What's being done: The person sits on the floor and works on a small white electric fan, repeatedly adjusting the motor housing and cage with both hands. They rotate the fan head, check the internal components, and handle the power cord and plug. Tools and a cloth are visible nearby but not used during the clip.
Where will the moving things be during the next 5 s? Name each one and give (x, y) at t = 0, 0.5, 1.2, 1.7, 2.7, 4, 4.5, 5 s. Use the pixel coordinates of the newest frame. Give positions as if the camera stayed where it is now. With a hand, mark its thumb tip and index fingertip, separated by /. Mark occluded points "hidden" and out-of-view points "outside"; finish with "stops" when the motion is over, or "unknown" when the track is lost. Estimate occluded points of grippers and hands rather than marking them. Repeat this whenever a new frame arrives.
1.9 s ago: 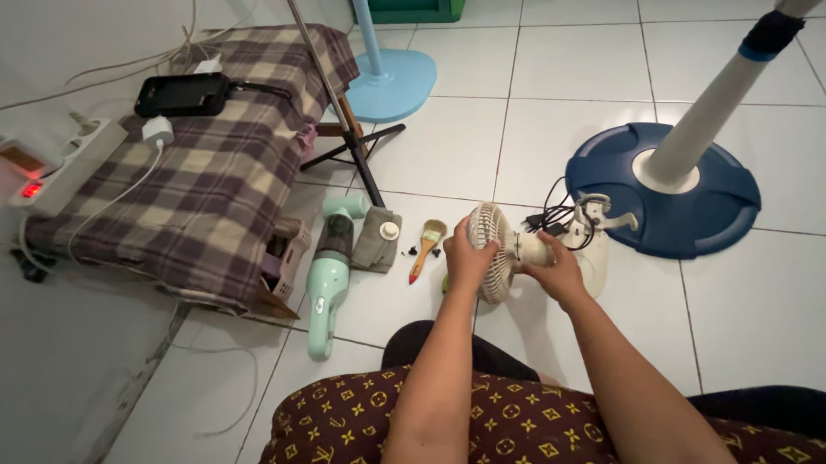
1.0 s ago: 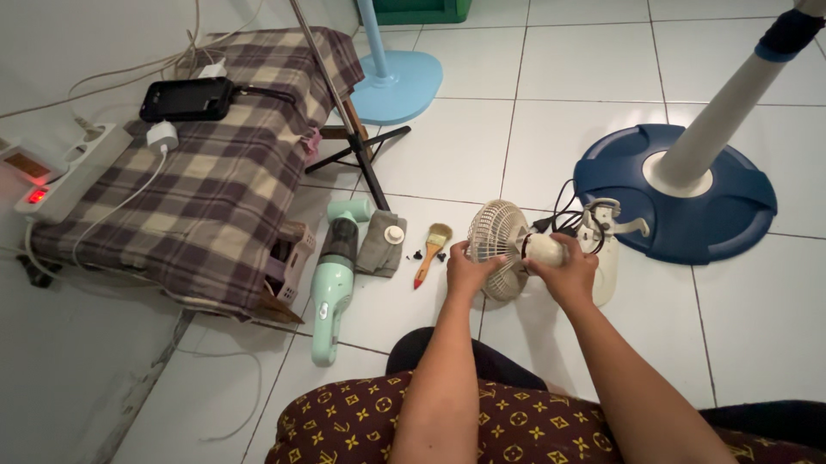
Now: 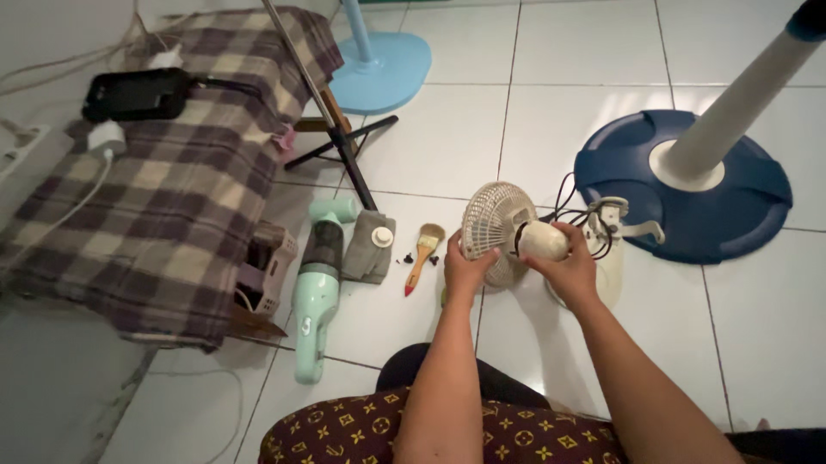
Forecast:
small white fan head with cage: (508, 233) (513, 229) (512, 226) (522, 218) (516, 226) (505, 233) (507, 234) (510, 229)
black power cord with plug: (574, 218) (574, 218) (574, 218) (574, 218) (574, 218) (574, 218) (571, 220) (594, 219)
left hand: (496, 252)/(464, 231) (500, 237)/(467, 219) (496, 233)/(465, 216) (511, 244)/(479, 205) (491, 249)/(473, 213) (468, 257)/(457, 225) (469, 254)/(458, 225) (466, 245)/(465, 215)
right hand: (525, 260)/(557, 227) (544, 243)/(562, 220) (559, 235)/(568, 227) (535, 252)/(565, 232) (537, 270)/(558, 264) (552, 241)/(558, 209) (549, 222)/(555, 226) (566, 224)/(566, 226)

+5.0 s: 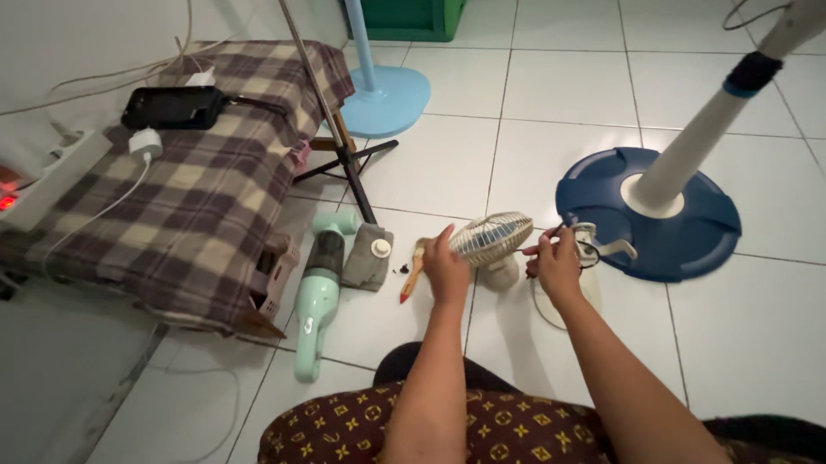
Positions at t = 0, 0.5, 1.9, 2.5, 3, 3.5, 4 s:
black power cord with plug: (564, 232) (563, 272) (549, 286) (554, 259) (564, 261) (570, 257) (571, 258)
left hand: (453, 255)/(452, 227) (550, 253)/(555, 263) (506, 263)/(502, 268) (526, 280)/(513, 281) (535, 269)/(528, 270) (544, 276)/(546, 268) (554, 266)/(547, 275)
right hand: (542, 238)/(542, 240) (542, 293)/(538, 285) (567, 298)/(565, 286) (574, 283)/(588, 266) (587, 274)/(584, 269) (590, 273)/(578, 271) (590, 273)/(579, 275)

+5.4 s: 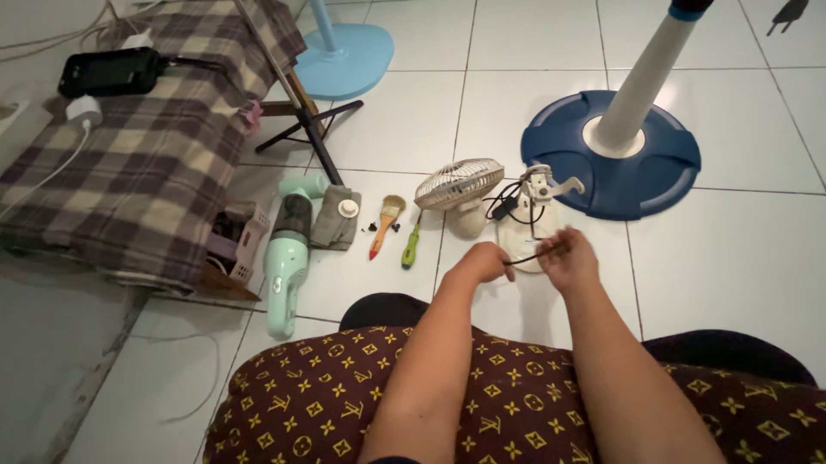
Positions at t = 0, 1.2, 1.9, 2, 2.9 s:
black power cord with plug: (521, 229) (515, 221) (511, 247) (512, 242) (524, 224)
left hand: (502, 274)/(511, 276) (520, 202)/(520, 188) (496, 274)/(491, 270) (503, 266)/(501, 264) (511, 225)/(505, 220)
right hand: (572, 227)/(563, 233) (551, 229)/(531, 234) (533, 232)/(526, 232) (525, 235)/(519, 239) (521, 242)/(522, 251)

